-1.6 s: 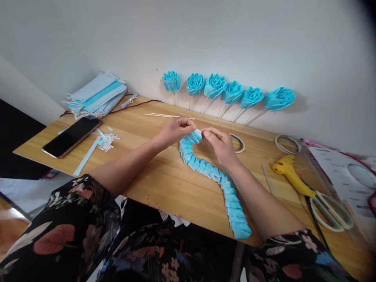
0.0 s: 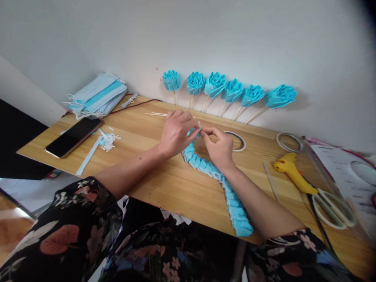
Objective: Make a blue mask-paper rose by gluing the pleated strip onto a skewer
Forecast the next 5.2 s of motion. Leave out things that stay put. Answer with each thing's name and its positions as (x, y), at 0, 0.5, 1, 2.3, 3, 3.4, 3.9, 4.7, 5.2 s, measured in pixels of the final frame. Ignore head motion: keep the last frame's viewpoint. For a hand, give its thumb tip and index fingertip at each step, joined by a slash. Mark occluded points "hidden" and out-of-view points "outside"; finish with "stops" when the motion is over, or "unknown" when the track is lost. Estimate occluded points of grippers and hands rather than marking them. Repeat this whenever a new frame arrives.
left hand: (199, 128)/(196, 130) (198, 127)/(197, 131) (195, 126)/(193, 130) (197, 127)/(194, 129) (199, 131)/(196, 134) (199, 127)/(195, 130) (199, 123)/(193, 128) (198, 128)/(198, 131) (168, 105)/(169, 108)
right hand: (201, 132)/(198, 133) (202, 132)/(199, 132) (203, 131)/(199, 132) (202, 131)/(201, 135) (201, 133)/(202, 136) (203, 131)/(201, 134) (205, 129)/(203, 133) (202, 132)/(201, 136) (209, 128)/(208, 130)

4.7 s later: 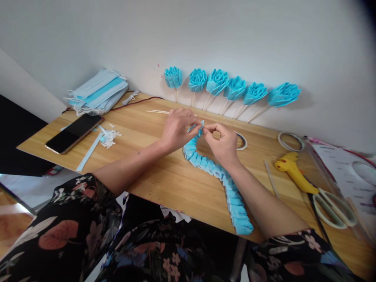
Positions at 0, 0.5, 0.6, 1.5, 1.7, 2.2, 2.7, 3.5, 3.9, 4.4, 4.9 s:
left hand: (199, 126)/(200, 128) (170, 102)/(171, 105) (147, 106)/(147, 108) (207, 118)/(204, 123) (204, 116)/(200, 120) (202, 108)/(201, 108) (208, 121)/(207, 124) (200, 109)/(198, 114) (133, 101)/(131, 105) (98, 132)/(99, 139) (94, 126)/(100, 124)
right hand: (204, 130)/(203, 134) (211, 125)/(209, 128) (210, 125)/(208, 128) (211, 124)/(207, 127) (215, 121)/(208, 126) (211, 124)/(209, 128) (210, 124)/(209, 128) (212, 124)/(210, 128) (218, 123)/(216, 116) (263, 103)/(271, 79) (317, 204)/(316, 180)

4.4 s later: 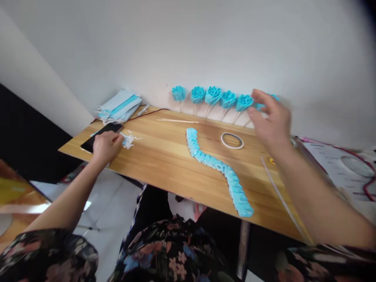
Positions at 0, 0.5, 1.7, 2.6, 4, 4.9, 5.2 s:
pleated blue mask strip: (214, 162) (214, 162) (216, 165) (223, 165) (225, 159) stops
long translucent glue stick: (281, 196) (281, 196) (281, 196) (281, 196) (281, 196) (289, 201) (299, 209)
left hand: (122, 137)/(122, 143) (121, 132)/(124, 130) (199, 128)/(197, 130) (216, 120)/(223, 117) (202, 139)/(203, 139) (204, 142)/(203, 141) (211, 143)/(211, 141)
right hand: (248, 109)/(252, 93) (297, 180)/(296, 163) (269, 208)/(265, 199) (270, 207)/(264, 198) (313, 218)/(305, 209) (284, 207)/(281, 197) (285, 203)/(282, 193)

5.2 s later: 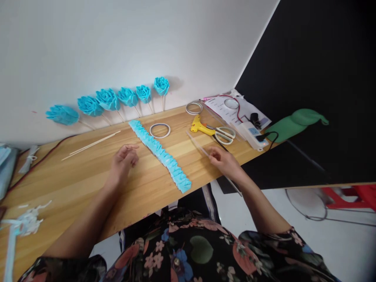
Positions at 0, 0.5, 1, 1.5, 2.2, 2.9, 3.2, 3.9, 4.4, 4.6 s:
yellow hot glue gun: (200, 126) (200, 126) (200, 126) (198, 125) (191, 121) (189, 119) (190, 118) (177, 131) (174, 130) (155, 135)
long translucent glue stick: (213, 160) (147, 144) (120, 155) (126, 161) (158, 170) (153, 172) (156, 176) (149, 189) (151, 193) (121, 208)
left hand: (136, 151)/(136, 148) (160, 146)/(167, 153) (112, 140)/(120, 143) (121, 146)/(129, 142) (162, 170)/(172, 168) (158, 163)/(170, 165) (159, 168)/(172, 170) (156, 169)/(164, 180) (148, 158)/(168, 167) (154, 158)/(161, 152)
right hand: (209, 157)/(205, 150) (198, 151)/(193, 147) (227, 134)/(224, 127) (201, 132)/(201, 124) (194, 130)/(194, 119) (192, 130)/(192, 117) (192, 130)/(192, 115) (179, 146)/(179, 129) (174, 140)/(176, 129) (160, 146)/(162, 124)

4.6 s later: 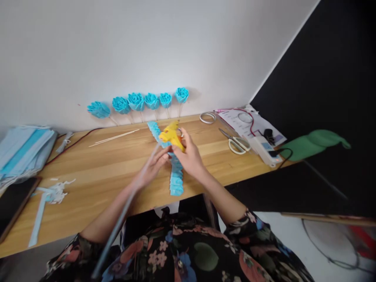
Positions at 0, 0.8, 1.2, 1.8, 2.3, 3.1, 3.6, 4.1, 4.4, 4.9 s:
yellow hot glue gun: (172, 136) (147, 140) (154, 139) (166, 139) (170, 145) (203, 128) (204, 138) (196, 131) stops
long translucent glue stick: (132, 196) (107, 194) (117, 185) (126, 181) (115, 203) (252, 143) (236, 148) (227, 144) stops
left hand: (170, 155)/(175, 152) (149, 149)/(154, 147) (156, 147)/(161, 145) (167, 145)/(170, 144) (168, 152)/(174, 151) (203, 131)/(196, 135) (203, 125)/(195, 125) (140, 141)/(140, 147) (135, 147)/(138, 152) (136, 149)/(139, 152)
right hand: (174, 146)/(179, 127) (193, 151)/(197, 139) (233, 183)/(232, 173) (260, 199)/(253, 207) (213, 153)/(208, 151) (271, 207)/(271, 208) (258, 236)/(258, 236) (237, 235)/(236, 238) (228, 219)/(230, 226) (187, 141)/(182, 138)

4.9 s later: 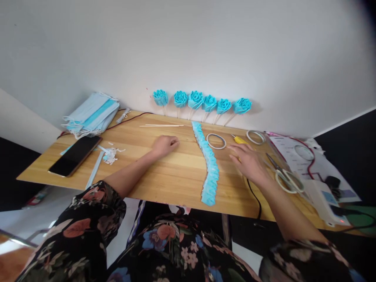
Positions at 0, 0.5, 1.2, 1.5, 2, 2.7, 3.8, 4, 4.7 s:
thin white tape roll: (216, 141) (221, 139) (208, 156) (214, 153) (256, 135) (257, 135) stops
wooden skewer: (160, 126) (160, 126) (160, 126) (160, 126) (160, 126) (160, 126) (160, 126) (160, 126) (171, 125)
wooden skewer: (164, 125) (164, 125) (164, 125) (164, 125) (164, 125) (164, 125) (164, 125) (164, 125) (174, 125)
left hand: (177, 143)/(177, 147) (178, 145)/(175, 149) (195, 147)/(202, 157) (190, 149)/(198, 148) (187, 144)/(187, 143) (187, 145)/(187, 146) (186, 148)/(186, 149) (182, 149)/(182, 151) (161, 125)/(160, 126)
right hand: (231, 154)/(225, 148) (224, 145)/(224, 147) (224, 154)/(221, 164) (234, 152)/(228, 161) (255, 139)/(254, 142) (252, 139)/(254, 141) (257, 157)/(250, 153) (238, 181)/(230, 173) (227, 188)/(220, 183)

